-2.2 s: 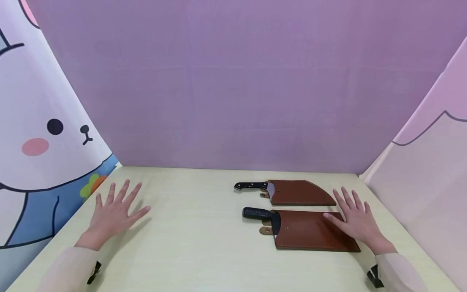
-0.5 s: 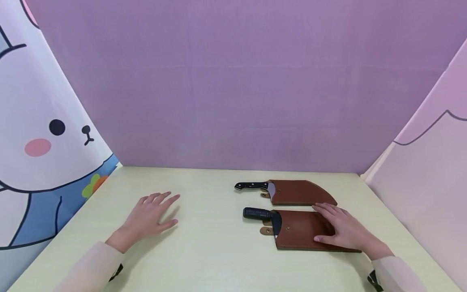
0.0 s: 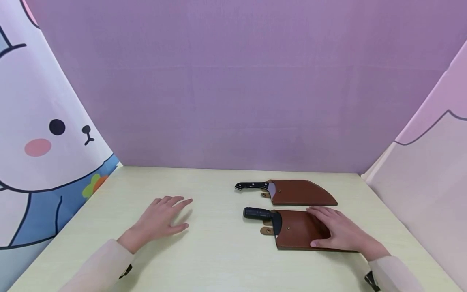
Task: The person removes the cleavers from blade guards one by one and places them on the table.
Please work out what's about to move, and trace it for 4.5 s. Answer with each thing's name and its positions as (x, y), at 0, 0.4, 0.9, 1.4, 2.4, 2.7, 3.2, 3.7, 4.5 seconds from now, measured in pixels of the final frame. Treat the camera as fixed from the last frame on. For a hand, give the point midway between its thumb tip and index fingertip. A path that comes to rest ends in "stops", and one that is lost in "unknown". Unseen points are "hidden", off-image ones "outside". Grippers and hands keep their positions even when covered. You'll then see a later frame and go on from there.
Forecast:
left hand: (188, 212) (198, 214) (214, 215) (230, 218) (256, 213) (261, 215) stops
right hand: (308, 226) (304, 229) (300, 231) stops

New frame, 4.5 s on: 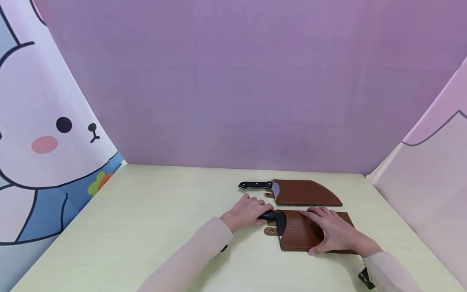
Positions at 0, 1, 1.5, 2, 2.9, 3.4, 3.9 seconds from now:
left hand: (268, 217) (269, 215) (269, 214) (267, 213) (266, 212) (262, 211) (260, 211)

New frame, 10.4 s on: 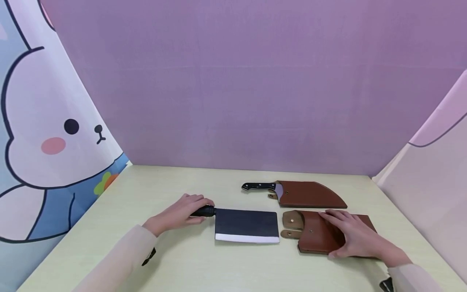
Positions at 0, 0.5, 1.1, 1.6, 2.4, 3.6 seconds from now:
black-bladed cleaver: (231, 223) (223, 223) (215, 223) (213, 225) stops
rectangular brown leather blade guard: (336, 234) (329, 233) (322, 233) stops
left hand: (208, 213) (200, 213) (192, 214) (191, 215) (190, 218) (193, 218)
right hand: (322, 235) (316, 234) (310, 233) stops

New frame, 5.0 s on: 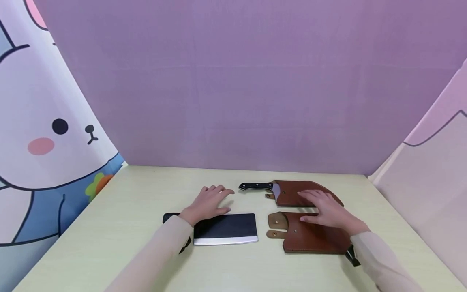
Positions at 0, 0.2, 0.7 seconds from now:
left hand: (231, 202) (236, 198) (243, 189)
right hand: (299, 206) (297, 203) (299, 196)

